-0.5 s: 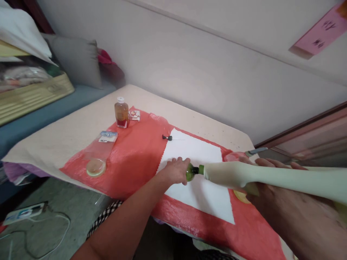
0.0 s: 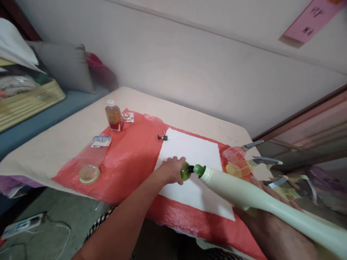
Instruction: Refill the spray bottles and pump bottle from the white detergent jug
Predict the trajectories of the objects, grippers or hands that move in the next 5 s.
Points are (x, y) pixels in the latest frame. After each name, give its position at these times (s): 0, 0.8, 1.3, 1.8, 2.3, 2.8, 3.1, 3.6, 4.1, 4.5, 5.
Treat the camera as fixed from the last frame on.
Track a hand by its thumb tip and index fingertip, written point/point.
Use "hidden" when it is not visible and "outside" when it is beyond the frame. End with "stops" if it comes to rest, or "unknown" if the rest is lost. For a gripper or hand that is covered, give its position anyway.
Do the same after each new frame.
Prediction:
white detergent jug: hidden (238, 159) (232, 158) (240, 155) (244, 149) (230, 148) (232, 148) (235, 149) stops
green pump bottle: (185, 171) (176, 150) (177, 152) (177, 152) (177, 152) (177, 152) (177, 152) (177, 152) (191, 156) (208, 161) (202, 162)
black pump head with tube: (164, 137) (164, 137) (164, 137) (164, 133) (159, 128) (162, 138) (170, 141) (171, 141) (178, 139) (186, 136) (181, 140)
left hand: (182, 185)/(185, 165) (181, 160)/(177, 143) (164, 138)/(161, 135) (169, 133)/(165, 129) (172, 130)/(164, 126) (177, 140)/(170, 137) (182, 142)/(177, 135) (180, 150)/(169, 134) unknown

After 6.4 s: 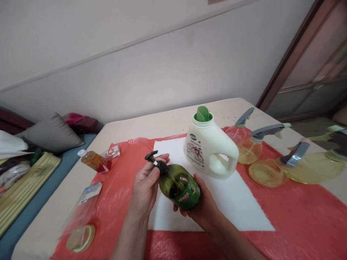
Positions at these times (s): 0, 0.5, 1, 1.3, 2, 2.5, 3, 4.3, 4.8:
green pump bottle: (179, 187) (178, 189) (174, 186) (178, 188) (175, 186) (170, 185) (173, 190) (272, 206) (277, 199)
black pump head with tube: (156, 163) (154, 165) (154, 159) (158, 161) (156, 161) (148, 163) (151, 165) (272, 174) (284, 183)
left hand: (157, 165)/(162, 159) (162, 168)/(163, 162) (157, 162)/(156, 160) (159, 163)/(164, 160) (161, 165)/(163, 160) (160, 162)/(159, 161) (164, 166)/(161, 167) (297, 198)/(283, 184) (301, 206)/(290, 180)
right hand: (190, 173)/(173, 181) (189, 174)/(171, 186) (186, 175)/(169, 184) (186, 174)/(170, 191) (187, 175)/(173, 181) (183, 179)/(175, 172) (184, 177)/(170, 184) (205, 203)/(184, 213) (212, 191)/(196, 197)

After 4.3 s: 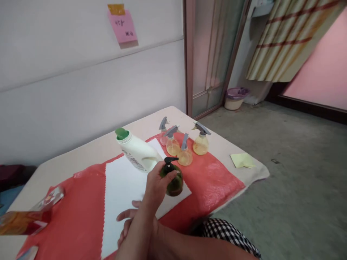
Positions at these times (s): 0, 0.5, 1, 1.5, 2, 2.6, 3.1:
white detergent jug: (138, 155) (138, 155) (138, 155) (135, 159) (118, 172) (129, 168) (124, 170)
green pump bottle: (173, 181) (181, 174) stops
black pump head with tube: (169, 162) (180, 163) stops
left hand: (175, 172)/(172, 166) (184, 174)/(181, 161) (122, 186)/(123, 184) (92, 198)/(97, 196) (118, 191)/(118, 190) (110, 176)/(110, 174) (120, 184)/(118, 184)
right hand: (135, 202)/(120, 219) (145, 190)/(133, 201) unknown

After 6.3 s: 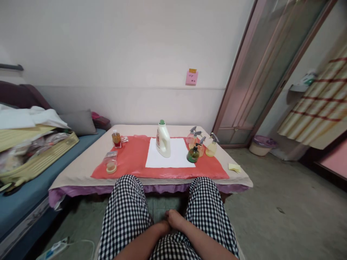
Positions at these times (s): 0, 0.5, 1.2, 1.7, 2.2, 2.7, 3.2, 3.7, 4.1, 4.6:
green pump bottle: (193, 155) (193, 155) (193, 155) (192, 153) (192, 145) stops

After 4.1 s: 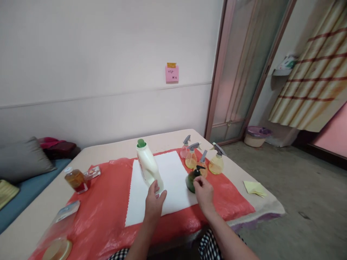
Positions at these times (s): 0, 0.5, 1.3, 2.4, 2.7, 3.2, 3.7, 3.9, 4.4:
white detergent jug: (149, 167) (149, 167) (149, 167) (151, 170) (165, 175) (161, 175) (154, 172) stops
green pump bottle: (192, 181) (192, 182) (174, 199) (119, 192) (116, 192) (119, 197) (148, 211) (150, 204) (156, 210)
black pump head with tube: (198, 170) (198, 169) (185, 177) (118, 164) (116, 165) (126, 167) (161, 185) (168, 184) (164, 180)
left hand: (165, 190)/(158, 182) (167, 194)/(162, 187) (183, 214)/(173, 192) (118, 196)/(125, 183) (118, 195)/(124, 185) (116, 197)/(123, 186) (143, 201)/(149, 192) (150, 208)/(144, 187) (146, 199)/(165, 201)
right hand: (195, 182)/(194, 182) (193, 175)/(196, 168) (182, 182)/(182, 177) (149, 180)/(152, 178) (145, 189)/(150, 191) (141, 191)/(145, 189) (155, 188)/(158, 180) (159, 184)/(160, 179) (160, 188)/(159, 182)

